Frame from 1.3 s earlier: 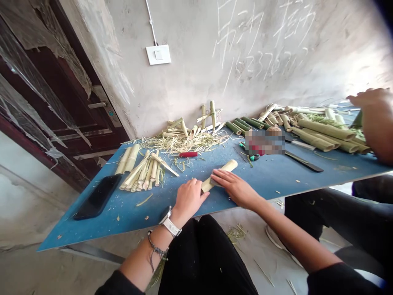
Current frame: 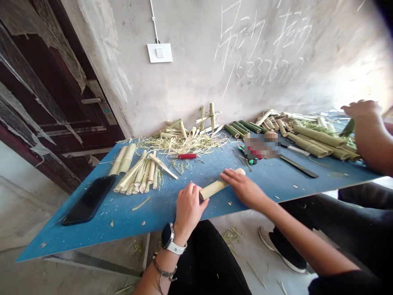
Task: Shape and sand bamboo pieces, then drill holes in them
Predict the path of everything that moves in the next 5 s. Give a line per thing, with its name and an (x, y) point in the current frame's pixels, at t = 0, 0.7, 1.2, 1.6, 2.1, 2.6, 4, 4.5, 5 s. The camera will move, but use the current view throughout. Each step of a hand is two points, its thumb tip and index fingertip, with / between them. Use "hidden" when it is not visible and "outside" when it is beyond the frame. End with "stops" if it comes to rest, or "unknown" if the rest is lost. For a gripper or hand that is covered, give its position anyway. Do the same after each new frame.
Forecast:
pale peeled bamboo tube: (222, 184) (219, 184) (223, 182) (221, 180) (221, 181) (213, 181) (212, 184) (210, 182) (209, 181)
dark sandpaper piece: hidden (232, 178) (207, 195) (211, 188) (250, 162) (219, 176) (223, 167) (209, 185) (204, 185)
right hand: (235, 184)/(221, 175) (237, 187)/(225, 176) (228, 195)/(214, 183) (225, 189)/(211, 180) (251, 168)/(245, 154) (228, 184)/(212, 176) (229, 176)/(214, 168) (222, 184)/(207, 176) (216, 186)/(201, 179)

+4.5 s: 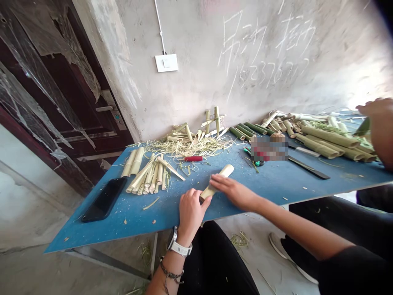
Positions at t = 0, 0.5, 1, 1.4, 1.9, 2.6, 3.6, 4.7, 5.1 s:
pale peeled bamboo tube: (216, 183) (216, 182) (217, 180) (216, 180) (216, 180) (217, 181) (220, 164) (219, 161) (211, 181)
dark sandpaper piece: (215, 185) (211, 186) (205, 195) (206, 195) (220, 174) (253, 168) (260, 166) stops
left hand: (209, 196)/(204, 195) (207, 197)/(203, 190) (207, 197)/(203, 191) (207, 198)/(204, 191) (208, 198)/(204, 191) (204, 197)/(204, 187) (231, 148)/(227, 144) (219, 180)/(215, 172) (206, 198)/(204, 184)
right hand: (228, 184)/(214, 177) (222, 187)/(208, 180) (221, 189)/(207, 182) (221, 188)/(207, 182) (229, 181)/(214, 175) (259, 173)/(253, 164) (266, 171)/(260, 163) (266, 172)/(262, 166) (266, 173)/(263, 166)

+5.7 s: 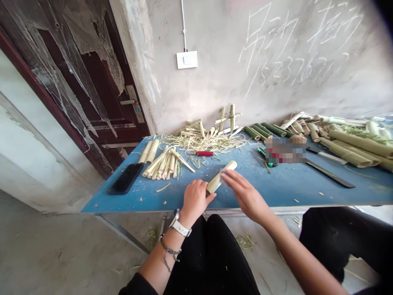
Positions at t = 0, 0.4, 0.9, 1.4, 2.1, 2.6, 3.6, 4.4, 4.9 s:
pale peeled bamboo tube: (221, 178) (221, 178) (219, 178) (219, 179) (214, 172) (225, 183) (235, 180) (226, 179) (225, 184)
dark sandpaper piece: (225, 179) (215, 186) (228, 166) (215, 183) (256, 162) (241, 169) (265, 161) (274, 166) (224, 181)
left hand: (215, 193)/(209, 186) (213, 194)/(209, 187) (212, 193)/(209, 187) (211, 192)/(208, 187) (206, 186)/(205, 178) (215, 197)/(211, 191) (216, 194)/(215, 193) (235, 212)/(237, 201) (223, 213)/(223, 202)
right hand: (238, 187)/(227, 175) (232, 181)/(216, 174) (233, 178)/(216, 171) (231, 182)/(214, 175) (257, 167)/(247, 156) (245, 178)/(232, 169) (270, 170)/(266, 157) (278, 178)/(276, 164) (240, 185)/(223, 175)

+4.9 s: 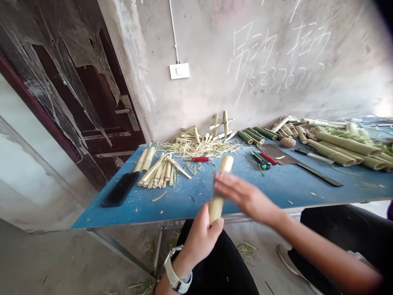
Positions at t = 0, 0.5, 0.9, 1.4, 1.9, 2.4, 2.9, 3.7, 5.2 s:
pale peeled bamboo tube: (220, 190) (226, 193) (226, 188) (224, 189) (227, 188) (221, 199) (222, 198) (215, 196) (224, 203)
dark sandpaper piece: (219, 187) (264, 151) (247, 158) (230, 178) (227, 207) (229, 185) (223, 213) (226, 194) (254, 175)
left hand: (220, 220)/(219, 208) (218, 222)/(218, 209) (216, 210)/(212, 205) (228, 211)/(227, 209) (228, 221)/(225, 212) (220, 227)/(220, 215) (217, 226)/(220, 217) (212, 210)/(220, 214) (211, 215)/(225, 211)
right hand: (234, 190)/(218, 181) (269, 155)/(263, 145) (255, 164)/(250, 159) (240, 194)/(227, 183) (234, 213)/(216, 205) (233, 193)/(216, 185) (232, 199)/(216, 190) (236, 205)/(220, 196) (254, 178)/(248, 164)

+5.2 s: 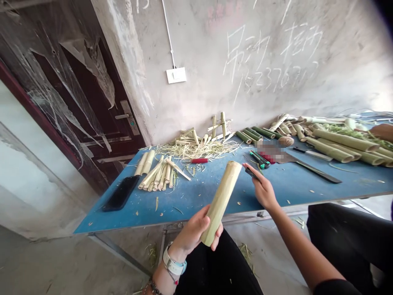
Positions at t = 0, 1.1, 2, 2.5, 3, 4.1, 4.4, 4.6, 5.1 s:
pale peeled bamboo tube: (222, 202) (238, 200) (226, 197) (219, 199) (218, 186) (214, 201) (217, 208) (219, 201) (226, 188)
dark sandpaper piece: (252, 174) (257, 174) (231, 178) (222, 201) (262, 171) (218, 190) (245, 163) (233, 173) (237, 172)
left hand: (209, 214)/(223, 210) (231, 189)/(254, 188) (231, 222)/(232, 197) (225, 225)/(223, 207) (216, 202)/(209, 193) (208, 194)/(222, 202) (210, 198)/(230, 206) (211, 196)/(229, 201) (225, 213)/(223, 205)
right hand: (253, 177)/(246, 163) (255, 174)/(251, 164) (237, 184)/(220, 173) (228, 197)/(215, 187) (259, 171)/(252, 155) (228, 188)/(218, 182) (247, 166)/(241, 148) (237, 174)/(224, 162) (245, 158)/(236, 157)

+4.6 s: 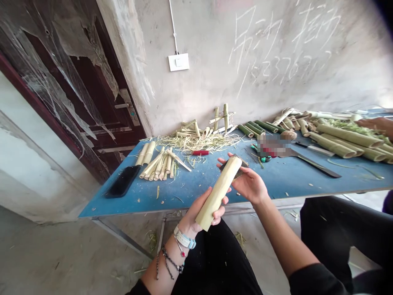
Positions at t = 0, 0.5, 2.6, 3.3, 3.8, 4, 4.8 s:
pale peeled bamboo tube: (219, 192) (227, 180) hidden (200, 157) (217, 187) (218, 185) (223, 173)
dark sandpaper piece: (235, 165) (239, 165) (254, 169) (258, 166) (240, 167) (239, 164) (228, 178)
left hand: (212, 187)/(229, 191) (226, 202)/(223, 196) unknown
right hand: (238, 166)/(226, 154) (248, 151)/(238, 149) (253, 172)/(246, 164) (254, 168)/(249, 160) (238, 176)/(224, 163) (232, 177)/(220, 165) (230, 169)/(221, 164)

